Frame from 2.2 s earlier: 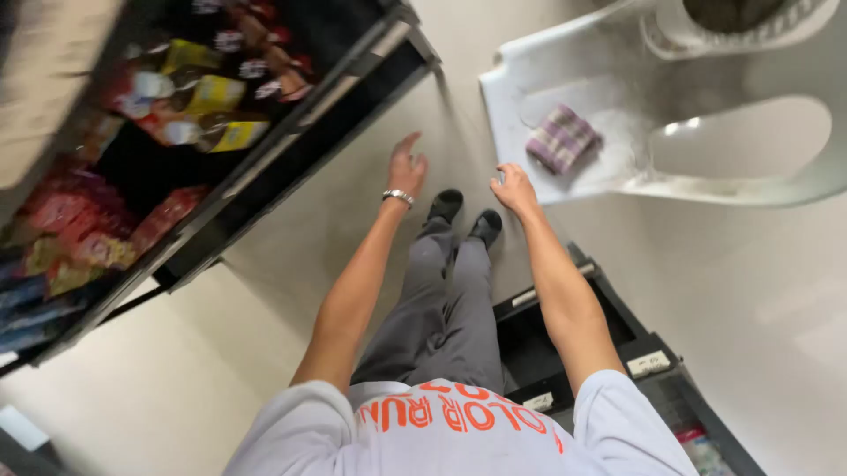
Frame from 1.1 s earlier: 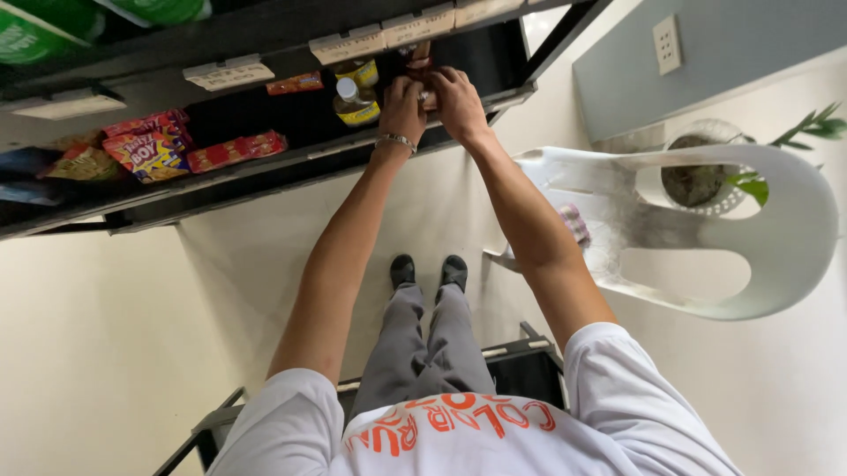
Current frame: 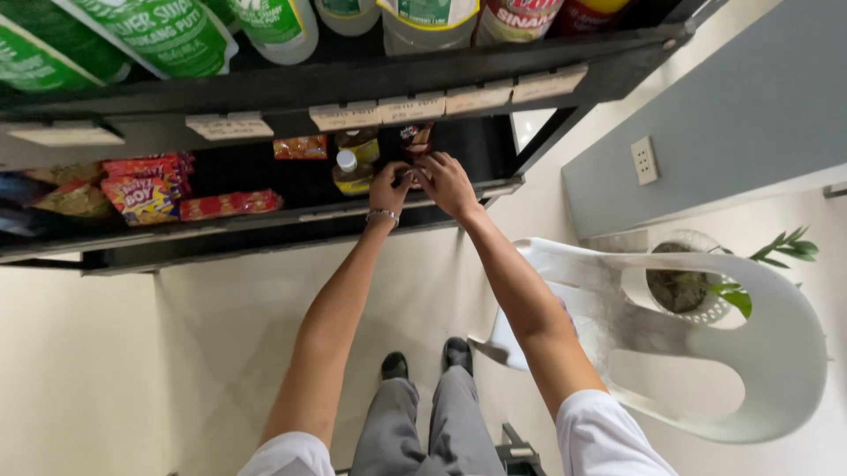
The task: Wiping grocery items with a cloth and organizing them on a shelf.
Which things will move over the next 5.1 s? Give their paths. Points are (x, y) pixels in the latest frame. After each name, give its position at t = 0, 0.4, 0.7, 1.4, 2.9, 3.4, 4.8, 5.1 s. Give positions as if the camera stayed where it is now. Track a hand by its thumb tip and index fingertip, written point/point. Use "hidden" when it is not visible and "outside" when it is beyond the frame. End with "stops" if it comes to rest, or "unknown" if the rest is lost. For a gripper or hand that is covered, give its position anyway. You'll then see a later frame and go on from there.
bunch of dark Mang Tomas sauce pouches: (413, 159) (417, 152) (416, 154) (418, 157) (267, 360) (230, 409) (288, 317) (375, 305)
left hand: (411, 173)/(408, 169) (409, 160)/(409, 158) (410, 156)/(409, 153) (412, 143)/(408, 142) outside outside outside outside
right hand: (414, 170)/(416, 164) (423, 127)/(433, 120) (419, 131)/(431, 120) (420, 137)/(421, 135) outside/(200, 425) outside/(178, 474) outside/(213, 425) outside/(353, 409)

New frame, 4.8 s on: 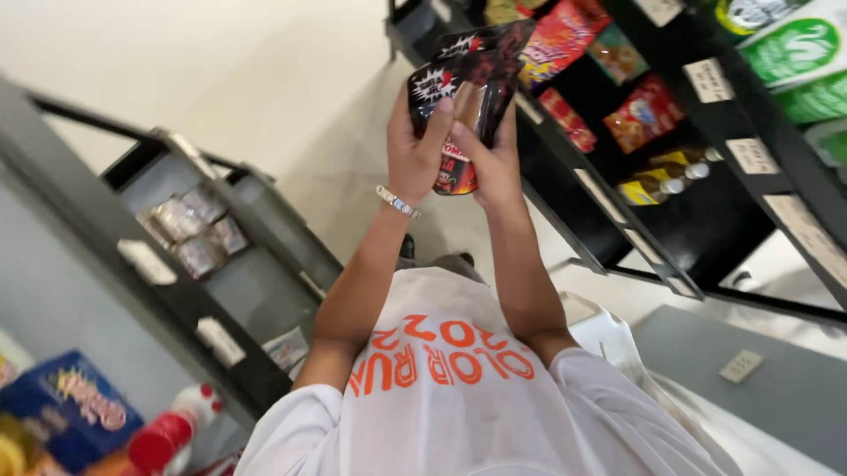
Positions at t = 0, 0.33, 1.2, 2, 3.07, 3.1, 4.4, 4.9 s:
bunch of dark Mang Tomas sauce pouches: (463, 108) (547, 110) (795, 189) (737, 241) (673, 236) (672, 235) (726, 217) (726, 217)
left hand: (447, 105)/(443, 79) (540, 92)/(543, 71) (802, 164)/(798, 167) (719, 215)/(714, 211) (651, 200)/(645, 203) (650, 199)/(644, 202) (699, 146)/(690, 157) (653, 59)/(647, 30)
right hand: (456, 131)/(490, 78) (541, 130)/(583, 89) (799, 233)/(780, 207) (701, 265)/(689, 271) (646, 268)/(649, 276) (644, 270)/(650, 277) (708, 175)/(702, 181) (705, 57)/(737, 30)

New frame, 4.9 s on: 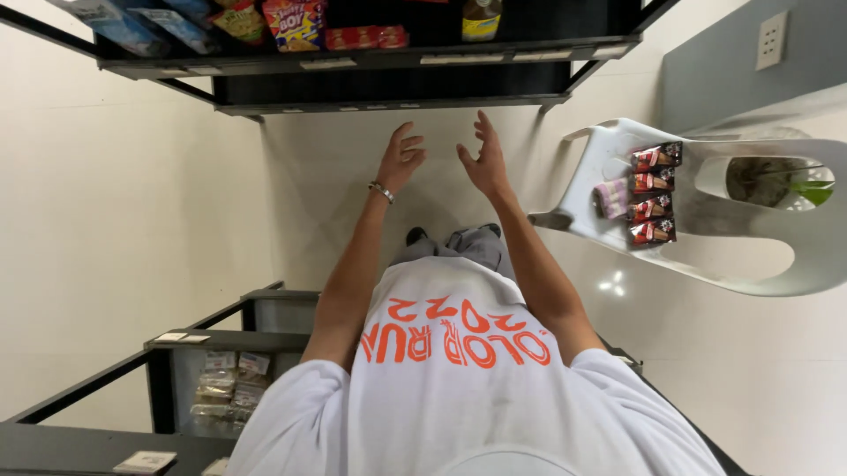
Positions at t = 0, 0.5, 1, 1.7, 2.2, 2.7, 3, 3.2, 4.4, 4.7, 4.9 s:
yellow-labeled bottle of amber liquid: (480, 17) (480, 17) (480, 17) (480, 17) (450, 28) (445, 42) (441, 41) (444, 41) (498, 115) (543, 180) (556, 199)
yellow-labeled bottle of amber liquid: (455, 19) (455, 19) (455, 19) (455, 19) (455, 19) (453, 24) (451, 27) (454, 27) (508, 106) (558, 176) (572, 195)
yellow-labeled bottle of amber liquid: (324, 93) (324, 93) hidden hidden hidden hidden hidden hidden (453, 68) (535, 130) (559, 153)
left hand: (425, 152)/(410, 124) (399, 121)/(381, 97) (424, 25)/(410, 5) outside outside outside outside outside (476, 45)/(475, 36) (559, 106)/(566, 101) (592, 133)/(599, 129)
right hand: (459, 149)/(480, 112) (436, 109)/(453, 75) (443, 25)/outside outside outside (435, 2)/outside outside outside (523, 80)/(524, 69) (580, 162)/(586, 153) (596, 185)/(604, 176)

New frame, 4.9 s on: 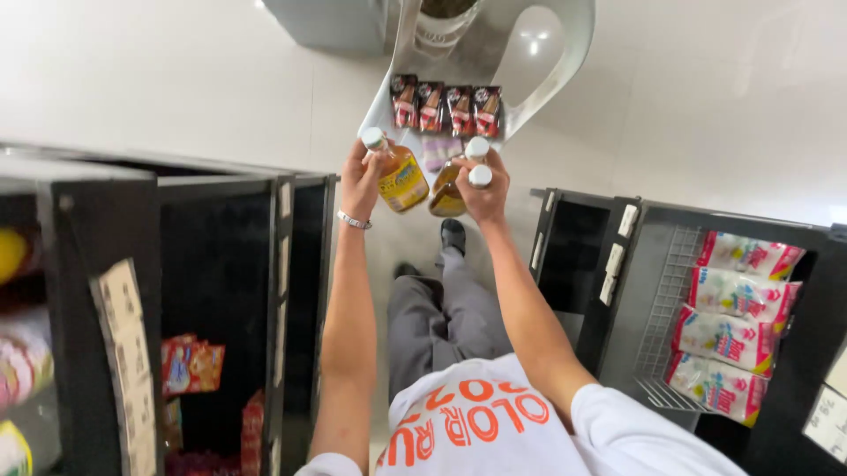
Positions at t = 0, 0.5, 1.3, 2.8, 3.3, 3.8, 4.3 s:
yellow-labeled bottle of amber liquid: (457, 192) (463, 139) (454, 135) (450, 144) (442, 140) (431, 151) (436, 148)
yellow-labeled bottle of amber liquid: (459, 164) (470, 75) (459, 66) (458, 66) (456, 58) stops
yellow-labeled bottle of amber liquid: (397, 175) (419, 99) (426, 106) (432, 94) (422, 84) stops
purple checkered cloth: (438, 151) (438, 151) (438, 151) (438, 151) (438, 151) (469, 116) (489, 85)
left hand: (382, 151)/(380, 133) (420, 66)/(422, 59) (429, 76)/(431, 72) (434, 83)/(434, 70) (453, 111)/(448, 96) (445, 120)/(432, 111) (436, 103)/(440, 104)
right hand: (460, 170)/(452, 159) (470, 93)/(466, 83) (452, 83)/(450, 85) (456, 89)/(464, 85) (485, 114)/(490, 112) (459, 146)/(466, 151) (477, 137)/(490, 136)

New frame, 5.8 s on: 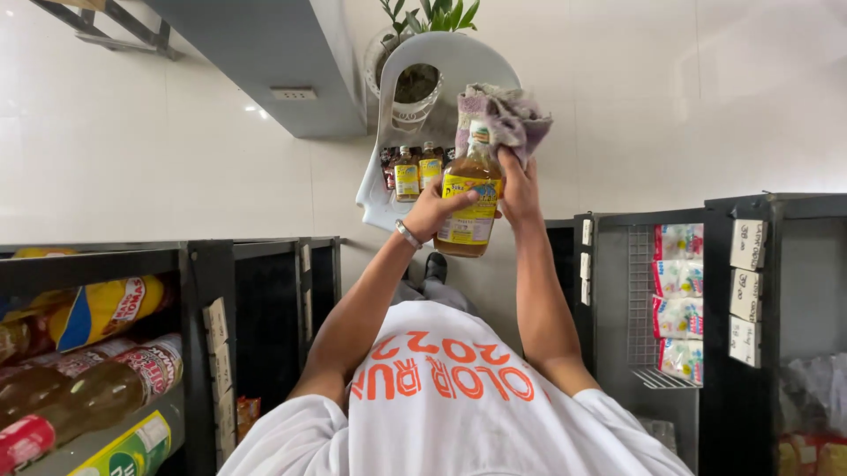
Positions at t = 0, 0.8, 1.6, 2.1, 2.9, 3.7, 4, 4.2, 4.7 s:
yellow-labeled bottle of amber liquid: (470, 198) (473, 216) (455, 201) (463, 252) outside outside outside outside outside
purple checkered cloth: (503, 122) (524, 152) (484, 150) (533, 368) outside outside outside outside outside
left hand: (480, 200)/(474, 191) (478, 212)/(480, 189) (458, 192)/(456, 179) (466, 235)/(460, 227) outside/(489, 461) outside outside outside outside
right hand: (493, 138)/(505, 129) (519, 140)/(518, 141) (483, 155)/(464, 136) (489, 244)/(488, 207) outside outside outside outside outside

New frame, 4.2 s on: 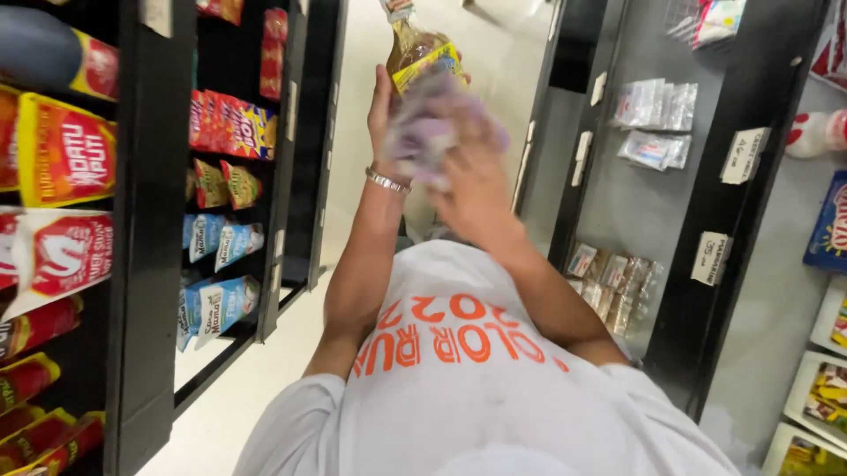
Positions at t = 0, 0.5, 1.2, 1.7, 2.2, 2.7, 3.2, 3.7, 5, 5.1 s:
yellow-labeled bottle of amber liquid: (423, 63) (424, 76) (449, 81) (429, 140) (431, 153) (392, 113) (415, 118) (433, 132) (429, 63) (423, 50)
purple checkered cloth: (437, 130) (448, 133) (495, 126) (440, 63) (420, 66) (460, 147) (496, 142) (498, 75) (511, 112) (471, 114)
left hand: (369, 97)/(398, 67) (376, 71)/(419, 55) (476, 92)/(430, 28) (422, 101)/(436, 76) (382, 111)/(449, 63) (347, 105)/(412, 41) (401, 117)/(385, 88) (429, 139)/(418, 89) (431, 75)/(402, 38) (445, 83)/(399, 41)
right hand: (423, 167)/(440, 147) (435, 173)/(443, 124) (469, 160)/(469, 145) (446, 119)/(455, 65) (412, 112)/(407, 60) (433, 210)/(450, 144) (483, 156)/(479, 139) (501, 96)/(489, 70) (475, 152)/(484, 134) (448, 145)/(496, 103)

